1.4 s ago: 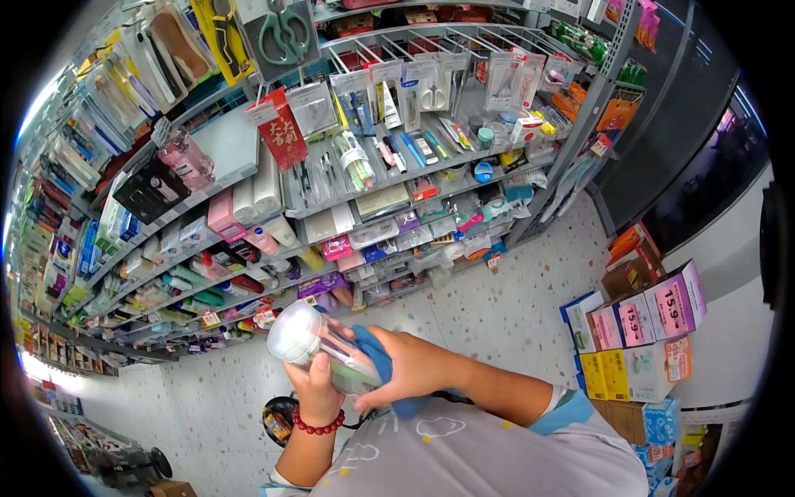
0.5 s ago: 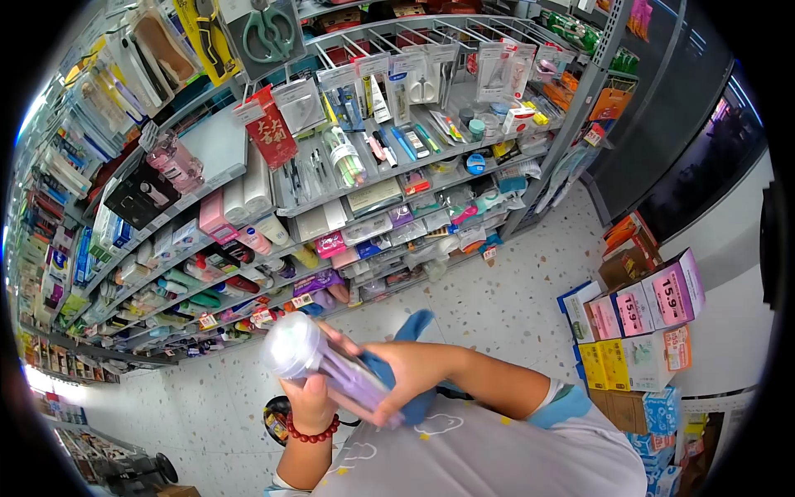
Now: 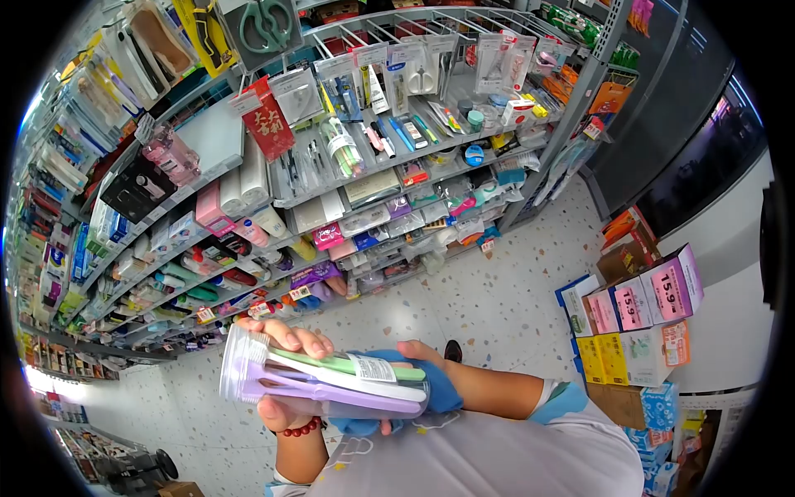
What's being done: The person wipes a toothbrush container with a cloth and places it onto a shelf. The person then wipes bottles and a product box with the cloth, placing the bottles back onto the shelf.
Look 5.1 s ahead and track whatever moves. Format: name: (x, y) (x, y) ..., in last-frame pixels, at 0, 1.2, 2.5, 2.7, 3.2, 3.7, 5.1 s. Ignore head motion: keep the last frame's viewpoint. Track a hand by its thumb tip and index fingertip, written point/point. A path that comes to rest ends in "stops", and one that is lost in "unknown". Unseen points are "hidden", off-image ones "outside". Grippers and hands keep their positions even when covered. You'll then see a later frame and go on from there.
clear toothbrush container: (325, 378) (289, 363) (277, 334) (281, 370) (273, 341) (267, 352) (275, 316)
blue cloth: (422, 389) (382, 374) (351, 338) (367, 360) (350, 344) (356, 351) (319, 335)
left hand: (265, 414)/(252, 321) (258, 390)/(269, 314) (248, 334)/(259, 295) (248, 421)/(264, 310) (234, 334)/(253, 298) (235, 374)/(253, 304) (244, 299)/(269, 288)
right hand: (402, 335)/(335, 374) (367, 394)/(342, 350) (339, 385)/(344, 325) (371, 421)/(332, 351) (338, 398)/(344, 332) (345, 398)/(336, 339) (345, 374)/(327, 358)

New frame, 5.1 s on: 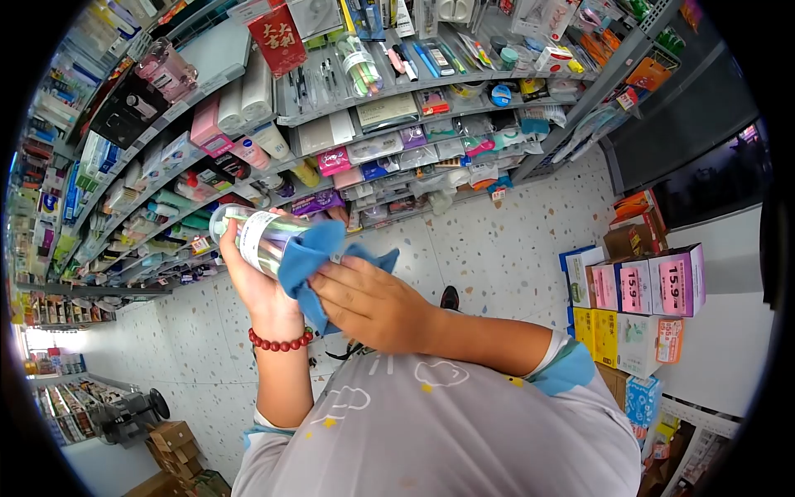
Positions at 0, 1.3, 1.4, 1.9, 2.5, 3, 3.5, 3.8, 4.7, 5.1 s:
clear toothbrush container: (265, 241) (287, 218) (288, 218) (299, 232) (294, 231) (283, 227) (292, 242) (284, 241) (293, 251) (285, 249)
blue cloth: (313, 265) (299, 260) (306, 259) (430, 231) (363, 218) (351, 246) (360, 225) (332, 243) (353, 230) (335, 259)
left hand: (231, 221)/(261, 209) (246, 200)/(293, 193) (243, 204)/(287, 190) (259, 209)/(291, 200) (267, 210)/(293, 204) (254, 206)/(281, 198) (264, 222)/(292, 212) (266, 225)/(293, 217) (260, 227)/(289, 217) (260, 230)/(289, 222)
right hand: (339, 314)/(320, 293) (340, 305)/(313, 286) (347, 295)/(322, 272) (429, 180)/(433, 181) (364, 282)/(350, 248) (357, 306)/(339, 278) (363, 282)/(349, 246) (348, 306)/(332, 279) (373, 287)/(350, 240) (350, 314)/(329, 290)

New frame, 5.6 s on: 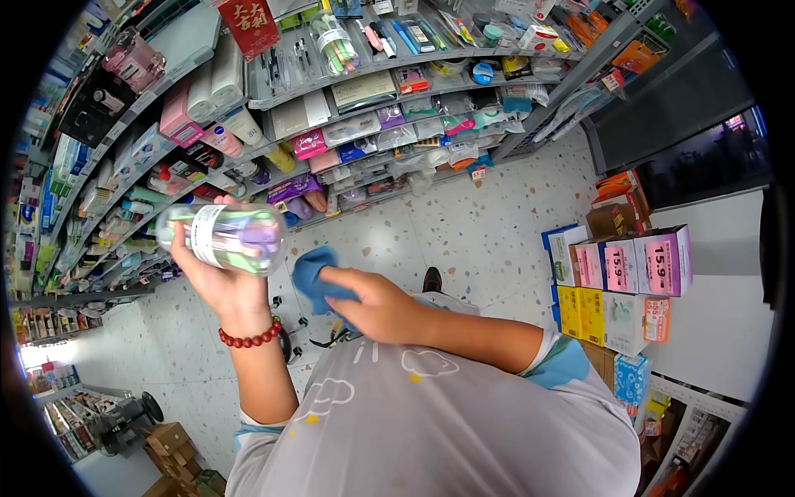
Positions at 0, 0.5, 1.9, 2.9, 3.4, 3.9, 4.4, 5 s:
clear toothbrush container: (224, 236) (221, 257) (261, 193) (381, 21) (375, 24) stops
blue cloth: (319, 278) (339, 300) (316, 283) (407, 91) (394, 88) (403, 131) (295, 165) (215, 262)
left hand: (179, 227)/(209, 201) (253, 262)/(198, 210) (235, 218)/(259, 199) (324, 153)/(333, 150) (325, 135)/(333, 133) (341, 145)/(345, 137) (281, 176)/(286, 170) (234, 281)/(236, 259)
right hand: (331, 309)/(316, 286) (343, 272)/(319, 274) (306, 254)/(311, 234) (395, 48)/(397, 65) (387, 44)/(396, 61) (414, 84)/(390, 114) (302, 112)/(294, 158) (194, 220)/(204, 247)

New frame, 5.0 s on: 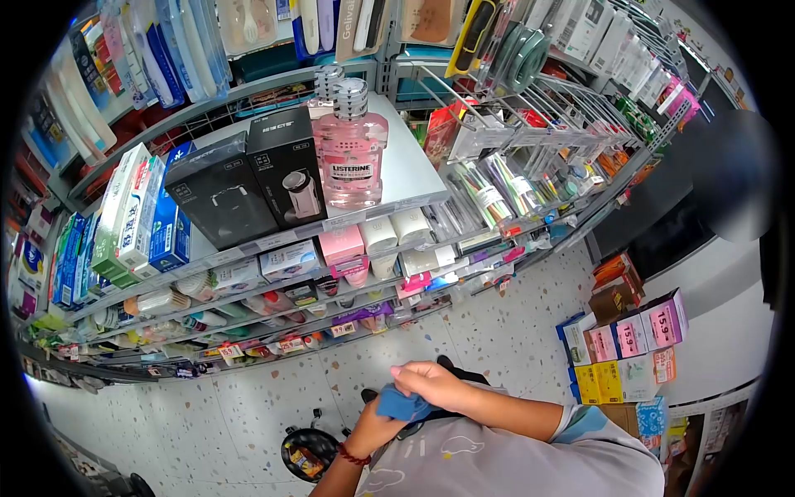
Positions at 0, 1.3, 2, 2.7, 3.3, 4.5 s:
blue cloth: (404, 404) (498, 363) (440, 216) (420, 215) (412, 230) (414, 246)
pink Listerine mouthwash bottle: (350, 152) (350, 152) (346, 156) (346, 149) (346, 153) (360, 171)
left hand: (416, 417)/(407, 397) (501, 377)/(481, 349) (454, 406)/(443, 390) (452, 402)/(446, 390) (496, 460)/(511, 437) unknown
right hand: (392, 367)/(408, 393) (493, 346)/(473, 340) (378, 198)/(386, 150) (362, 192)/(361, 156) (357, 198)/(378, 164) (368, 213)/(368, 185)

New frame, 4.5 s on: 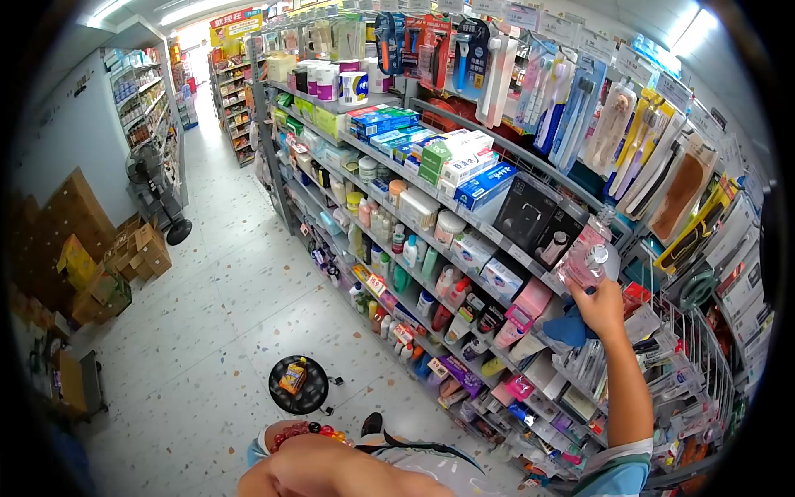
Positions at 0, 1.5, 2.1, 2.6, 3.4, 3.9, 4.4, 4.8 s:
blue cloth: (569, 326) (506, 481) (546, 455) (526, 485) (521, 490) (520, 492) outside (513, 496)
pink Listerine mouthwash bottle: (584, 266) (475, 437) (504, 458) (524, 472) outside outside stops
left hand: outside (481, 390)/(508, 415) (503, 491)/(518, 475) outside/(520, 493) outside outside stops
right hand: (571, 284)/(580, 277) (516, 476)/(508, 459) (536, 471)/(555, 460) (520, 495)/(535, 486) outside/(524, 494) outside outside outside

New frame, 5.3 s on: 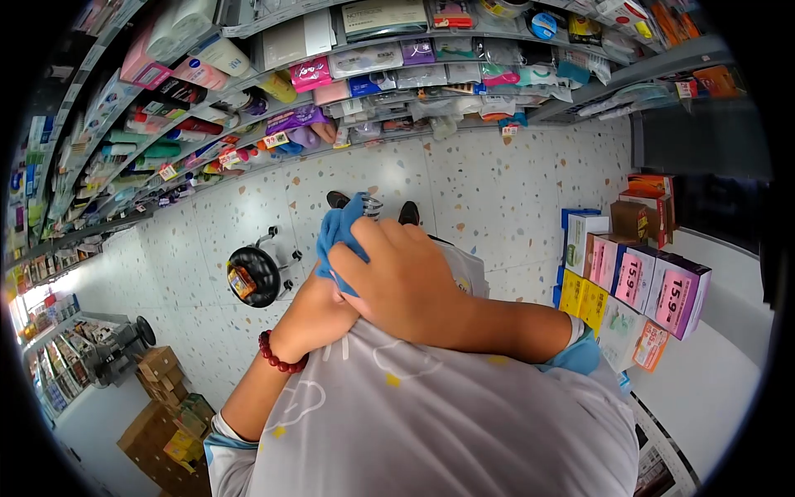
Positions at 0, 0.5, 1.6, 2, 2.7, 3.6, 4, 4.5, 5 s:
blue cloth: (340, 239) (337, 241) (364, 235) (377, 238) (367, 234) (365, 200) (342, 223) (383, 210) (411, 214)
pink Listerine mouthwash bottle: (342, 286) (341, 279) (350, 276) (356, 273) (343, 269) (333, 247) (324, 252) (343, 248) (367, 246)
left hand: (360, 300)/(374, 259) (360, 292)/(373, 259) (361, 296)/(374, 237) (361, 297)/(368, 245) (356, 291)/(356, 233) (363, 286)/(360, 232) (367, 291)/(367, 261) (362, 262)/(355, 234) (384, 268)/(374, 230)
right hand: (351, 290)/(338, 253) (356, 286)/(342, 252) (384, 266)/(384, 240) (389, 259)/(387, 235) (384, 258)/(387, 235) (362, 210)/(378, 190) (353, 242)/(364, 217) (384, 238)/(388, 208) (404, 236)/(418, 212)

